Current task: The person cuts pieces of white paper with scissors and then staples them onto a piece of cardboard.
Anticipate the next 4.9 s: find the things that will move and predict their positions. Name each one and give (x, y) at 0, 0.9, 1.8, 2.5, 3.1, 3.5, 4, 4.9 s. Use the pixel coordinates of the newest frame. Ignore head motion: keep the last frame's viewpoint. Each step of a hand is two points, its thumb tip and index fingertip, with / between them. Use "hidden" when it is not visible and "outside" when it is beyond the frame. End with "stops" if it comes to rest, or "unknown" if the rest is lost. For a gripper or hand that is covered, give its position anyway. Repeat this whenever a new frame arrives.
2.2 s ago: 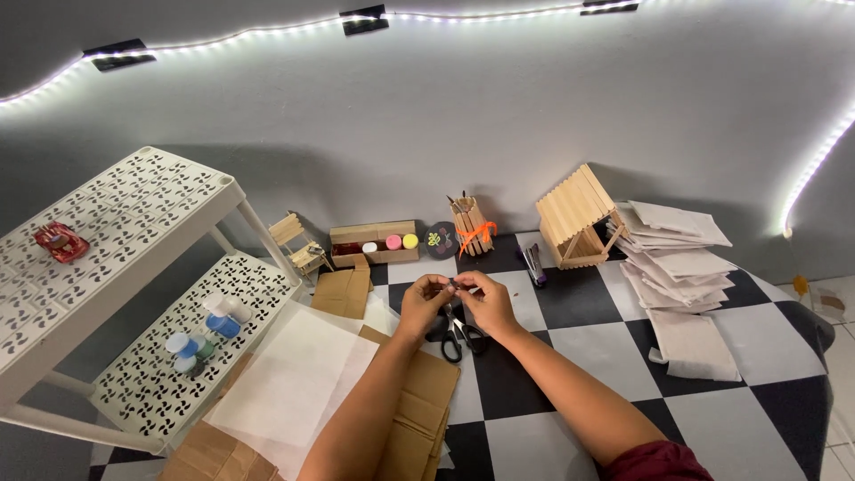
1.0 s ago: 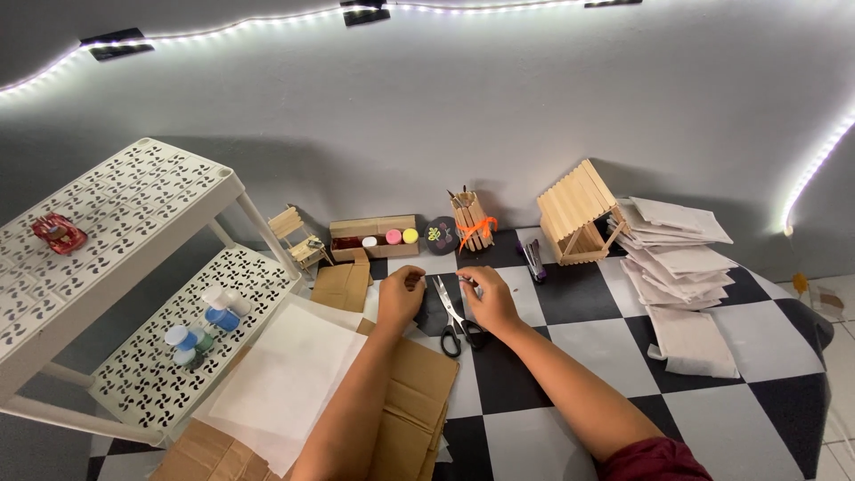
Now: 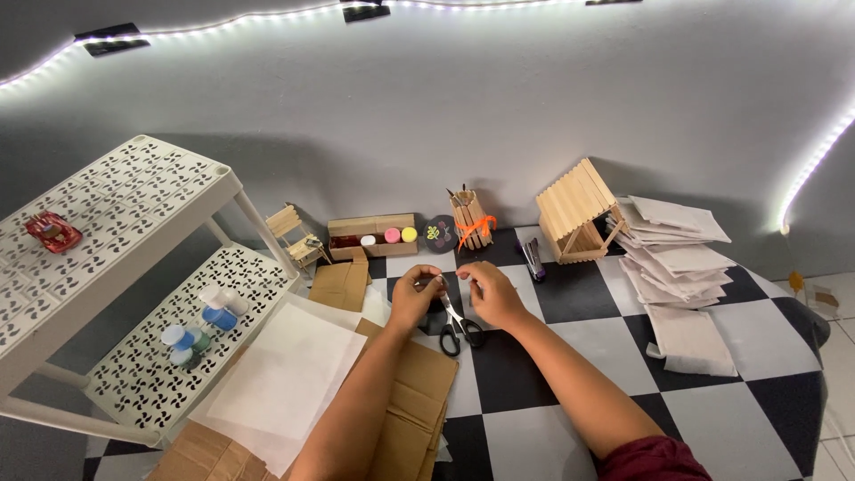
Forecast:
left hand: (439, 280)/(440, 273) (450, 283)/(445, 265) (450, 280)/(448, 270) (404, 277)/(406, 267) (409, 292)/(411, 275) (412, 293)/(414, 276) (416, 292)/(419, 280) (452, 291)/(451, 283)
right hand: (470, 283)/(458, 275) (463, 279)/(466, 273) (455, 284)/(454, 280) (464, 278)/(460, 275) (464, 278)/(458, 278) (475, 267)/(469, 268) (495, 290)/(472, 287) (456, 292)/(460, 283)

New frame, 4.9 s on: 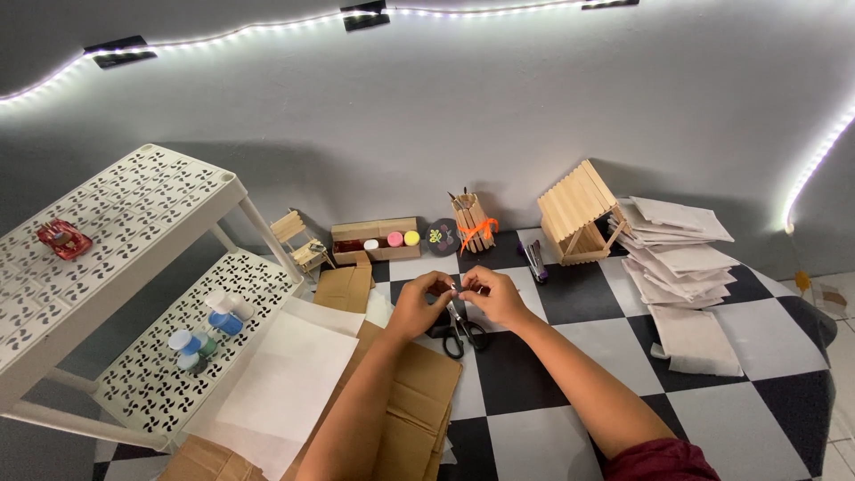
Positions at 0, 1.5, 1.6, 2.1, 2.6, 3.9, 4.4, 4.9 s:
bunch of spare staple strips: (417, 288) (417, 288) (417, 288) (417, 288) (416, 289) (323, 256) hidden hidden
left hand: (455, 293)/(454, 285) (413, 268)/(412, 263) (411, 274)/(408, 268) (411, 286)/(410, 285) (421, 296)/(425, 284) (325, 259)/(323, 243) (309, 257)/(312, 253) (313, 256)/(315, 252)
right hand: (459, 295)/(463, 286) (461, 283)/(458, 283) (463, 284)/(459, 284) (464, 287)/(459, 286) (491, 308)/(490, 310) (464, 295)/(462, 288) stops

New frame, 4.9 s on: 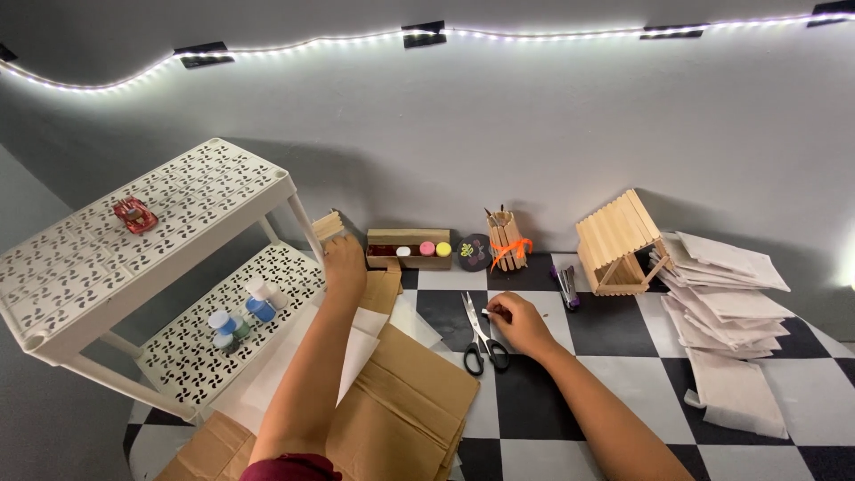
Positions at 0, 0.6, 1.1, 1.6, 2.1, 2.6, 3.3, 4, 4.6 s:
purple stapler: (566, 286) (566, 286) (566, 286) (566, 286) (552, 274) (490, 292) (445, 305) (473, 350) (473, 355)
left hand: (347, 257)/(350, 253) (347, 257)/(350, 250) (390, 270)/(387, 262) (483, 307)/(485, 299) (459, 302)/(471, 302) (479, 295)/(482, 284) (429, 272)/(441, 279) (488, 298)/(494, 319) (478, 294)/(481, 317)
right hand: (491, 315)/(489, 309) (492, 316)/(489, 310) (491, 311)/(489, 306) (492, 302)/(490, 297) (556, 285)/(557, 271) (495, 298)/(492, 286) (455, 352)/(469, 337) (487, 302)/(483, 323) (485, 303)/(486, 326)

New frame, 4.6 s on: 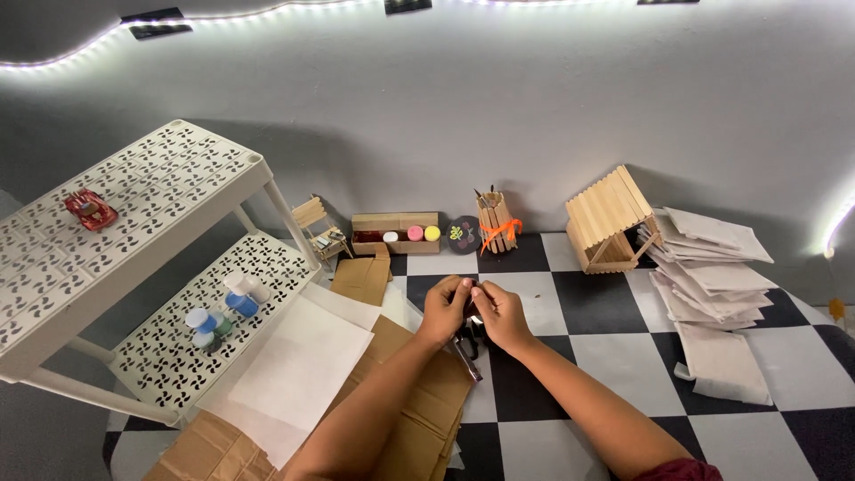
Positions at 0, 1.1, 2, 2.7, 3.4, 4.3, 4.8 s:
purple stapler: (465, 341) (482, 276) (437, 302) (430, 294) (458, 305) (468, 311) (465, 312)
left hand: (468, 278)/(471, 301) (403, 243)/(447, 268) (416, 254)/(453, 265) (415, 252)/(438, 253) (461, 292)/(459, 260) (475, 312)/(474, 269) (472, 302)/(471, 265)
right hand: (475, 287)/(476, 310) (510, 264)/(518, 257) (485, 281)/(477, 279) (474, 294)/(469, 292) (488, 276)/(490, 270) (483, 282)/(477, 284) (487, 291)/(478, 292)

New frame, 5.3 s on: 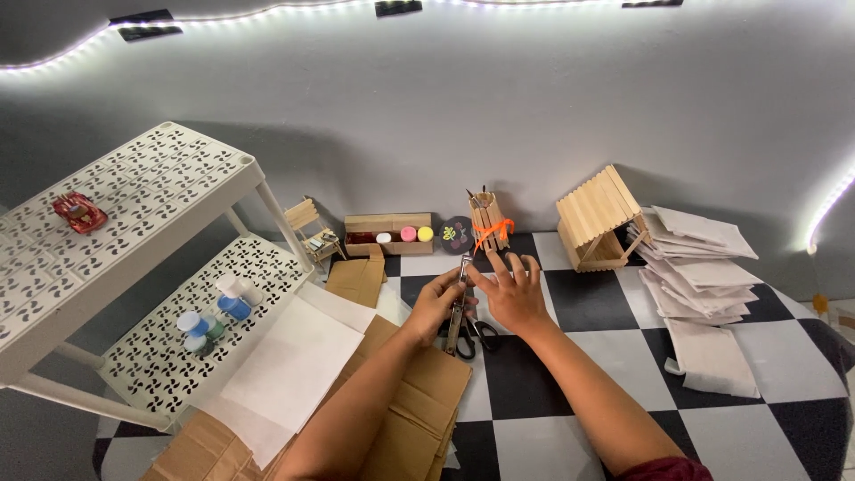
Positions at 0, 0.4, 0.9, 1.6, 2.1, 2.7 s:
purple stapler: (457, 305) (441, 286) (465, 292) (471, 291) (419, 271) (415, 264)
left hand: (463, 284)/(465, 267) (427, 263)/(429, 256) (449, 275)/(468, 269) (482, 309)/(479, 288) (428, 275)/(415, 256) (425, 288)/(428, 273)
right hand: (499, 275)/(468, 264) (469, 314)/(441, 307) (456, 306)/(474, 264) (460, 295)/(455, 280) (516, 279)/(512, 280) (481, 285)/(475, 272)

